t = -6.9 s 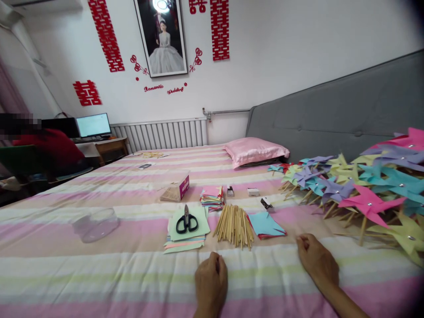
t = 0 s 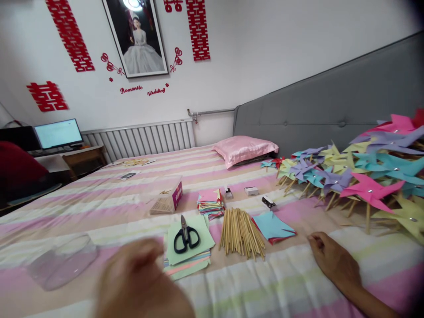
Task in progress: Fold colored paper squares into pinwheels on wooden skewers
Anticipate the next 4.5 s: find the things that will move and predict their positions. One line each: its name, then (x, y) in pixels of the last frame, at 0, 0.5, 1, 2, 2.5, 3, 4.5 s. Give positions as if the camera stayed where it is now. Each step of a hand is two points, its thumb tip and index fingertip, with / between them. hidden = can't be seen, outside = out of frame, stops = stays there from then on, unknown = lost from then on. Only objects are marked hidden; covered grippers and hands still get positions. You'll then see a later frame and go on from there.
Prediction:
bundle of wooden skewers: (240, 232) (240, 232) (240, 232) (235, 228) (234, 227) (231, 221) (215, 229)

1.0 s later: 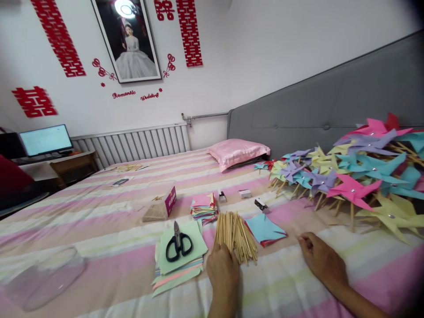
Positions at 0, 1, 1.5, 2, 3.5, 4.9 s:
bundle of wooden skewers: (235, 236) (228, 233) (228, 232) (224, 226) (209, 235) (211, 240)
left hand: (229, 252)/(230, 256) (244, 241)/(224, 219) (240, 233)/(219, 220) (227, 226)/(225, 222) (215, 241)/(212, 237) (219, 237)/(220, 241)

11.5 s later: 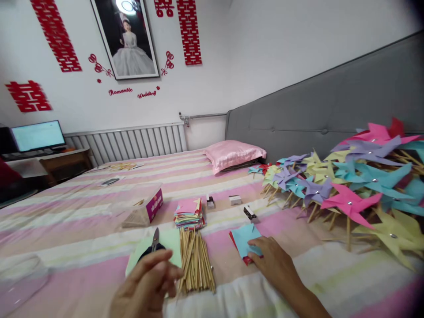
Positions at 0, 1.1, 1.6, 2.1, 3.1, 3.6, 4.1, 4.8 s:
light blue paper square: (247, 239) (247, 239) (251, 236) (249, 220) (204, 284) (211, 293) (214, 294) (211, 285)
right hand: (254, 253)/(250, 246) (251, 250)/(247, 248) (264, 234)/(259, 235) (261, 239)/(261, 233) (221, 287)/(214, 292) (220, 303)/(219, 303) (216, 290)/(224, 297) (220, 289)/(227, 292)

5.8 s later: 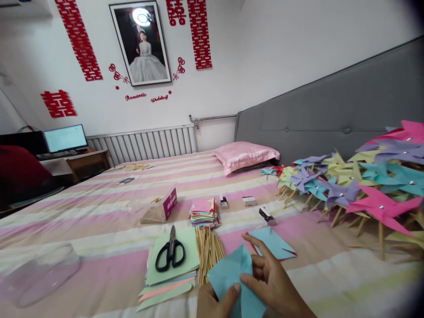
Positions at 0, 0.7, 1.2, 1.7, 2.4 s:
light blue paper square: (237, 283) (237, 286) (237, 288) (212, 274) (220, 275)
left hand: (241, 282)/(241, 284) (238, 281)/(233, 280) (238, 282)/(233, 278) (212, 266)/(209, 265) (220, 271)/(217, 280)
right hand: (242, 272)/(244, 237) (243, 271)/(241, 242) (246, 261)/(242, 245) (247, 276)/(238, 265) (231, 293)/(231, 299)

